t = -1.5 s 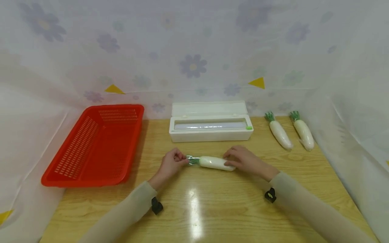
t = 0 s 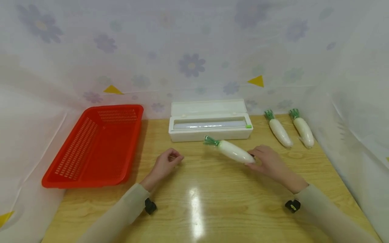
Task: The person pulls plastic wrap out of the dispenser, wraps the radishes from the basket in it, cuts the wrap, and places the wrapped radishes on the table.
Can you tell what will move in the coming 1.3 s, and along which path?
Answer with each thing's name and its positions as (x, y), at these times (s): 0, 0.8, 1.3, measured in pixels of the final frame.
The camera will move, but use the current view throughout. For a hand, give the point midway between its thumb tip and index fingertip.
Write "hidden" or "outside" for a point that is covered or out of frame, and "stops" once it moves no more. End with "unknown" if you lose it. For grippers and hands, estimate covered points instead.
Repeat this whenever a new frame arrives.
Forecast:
plastic-wrapped white radish with green leaves: (231, 151) (267, 129) hidden
right hand: (247, 159) (274, 146) unknown

